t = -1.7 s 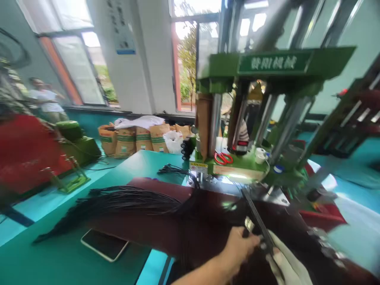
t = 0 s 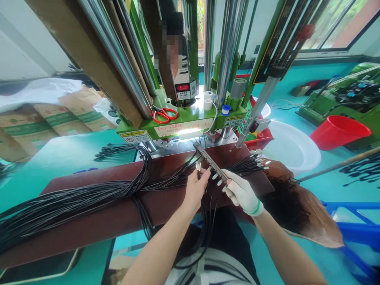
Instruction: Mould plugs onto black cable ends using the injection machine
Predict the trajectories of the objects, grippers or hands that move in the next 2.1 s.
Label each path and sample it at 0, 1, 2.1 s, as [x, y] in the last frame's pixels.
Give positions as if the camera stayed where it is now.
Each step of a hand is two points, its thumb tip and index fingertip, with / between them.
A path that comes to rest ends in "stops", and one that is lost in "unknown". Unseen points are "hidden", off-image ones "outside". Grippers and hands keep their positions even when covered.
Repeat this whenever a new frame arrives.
metal connector jig bar: [213, 165] [210, 167] [208, 171]

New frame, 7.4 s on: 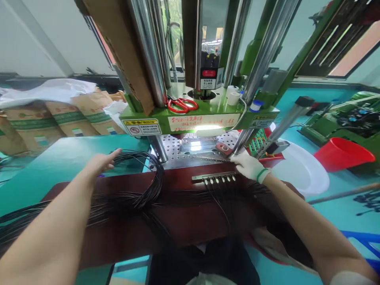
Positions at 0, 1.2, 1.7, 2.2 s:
small bunch of black cables: [224, 207] [216, 167] [209, 160] [208, 165]
left hand: [124, 151]/[116, 155] [219, 159]/[221, 162] [210, 150]/[212, 152] [197, 143]/[194, 142]

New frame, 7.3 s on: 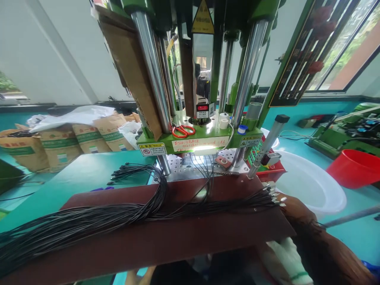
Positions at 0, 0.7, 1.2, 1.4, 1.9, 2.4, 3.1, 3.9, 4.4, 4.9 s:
small bunch of black cables: hidden hidden hidden hidden hidden hidden [248, 218] [274, 220] [275, 219] [273, 199]
left hand: [155, 257]/[146, 254] [153, 254]/[144, 247] [156, 256]/[147, 253] [151, 263]/[143, 255] [232, 226]/[231, 208] [229, 199]/[228, 200] [233, 231]/[230, 232] [233, 202]/[230, 206] [278, 222]/[274, 225] [278, 192]/[275, 196]
right hand: [268, 238]/[271, 235] [268, 237]/[273, 234] [267, 236]/[272, 233] [267, 238]/[272, 233] [275, 240]/[275, 228] [309, 245]/[307, 226] [281, 199]/[273, 190] [282, 208]/[269, 199] [274, 206]/[255, 191] [288, 181]/[290, 178]

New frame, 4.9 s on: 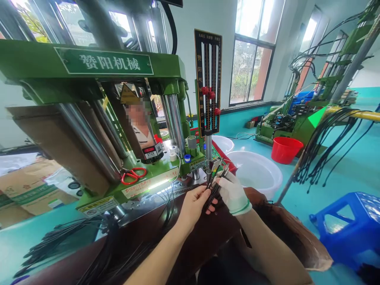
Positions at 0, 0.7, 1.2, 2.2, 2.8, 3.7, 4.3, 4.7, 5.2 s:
metal connector jig bar: hidden hidden hidden [183, 190] [198, 206] [198, 208] [197, 207] [193, 209] [195, 205]
small bunch of black cables: [211, 198] [212, 239] [207, 250] [181, 255] [194, 268] [192, 267] [189, 267] [191, 268] [192, 264]
left hand: [212, 190]/[214, 194] [211, 231]/[215, 236] [213, 222]/[217, 233] [184, 227]/[188, 232] [205, 228]/[203, 233] [197, 222]/[196, 228] [185, 219]/[191, 227] [198, 222]/[197, 237] [198, 219]/[194, 234]
right hand: [217, 179]/[219, 175] [203, 214]/[196, 219] [189, 213]/[179, 215] [193, 195]/[189, 191] [208, 211]/[206, 220] [206, 215]/[201, 209] [206, 216]/[201, 209] [206, 220]/[200, 214] [207, 218]/[201, 210]

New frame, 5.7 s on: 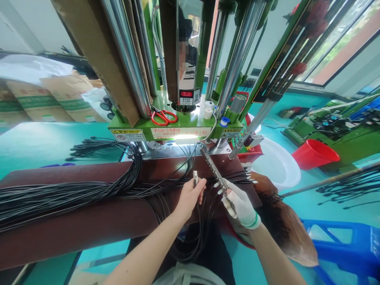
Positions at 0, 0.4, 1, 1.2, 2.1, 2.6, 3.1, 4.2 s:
metal connector jig bar: [217, 176] [212, 180] [212, 180] [211, 179] [209, 181] [210, 180] [208, 182] [191, 163]
small bunch of black cables: [204, 216] [200, 221] [200, 222] [200, 221] [200, 220] [202, 218] [202, 219] [199, 189]
left hand: [207, 180]/[205, 189] [205, 183]/[197, 190] [209, 185]/[201, 190] [208, 182]/[202, 188] [198, 174]/[199, 182] [198, 175]/[194, 188] [197, 176]/[191, 189] unknown
right hand: [227, 189]/[220, 180] [224, 192]/[216, 183] [224, 192]/[215, 183] [223, 193]/[215, 183] [222, 193]/[216, 183] [225, 191]/[217, 183] [223, 196]/[215, 185] [207, 162]/[204, 160]

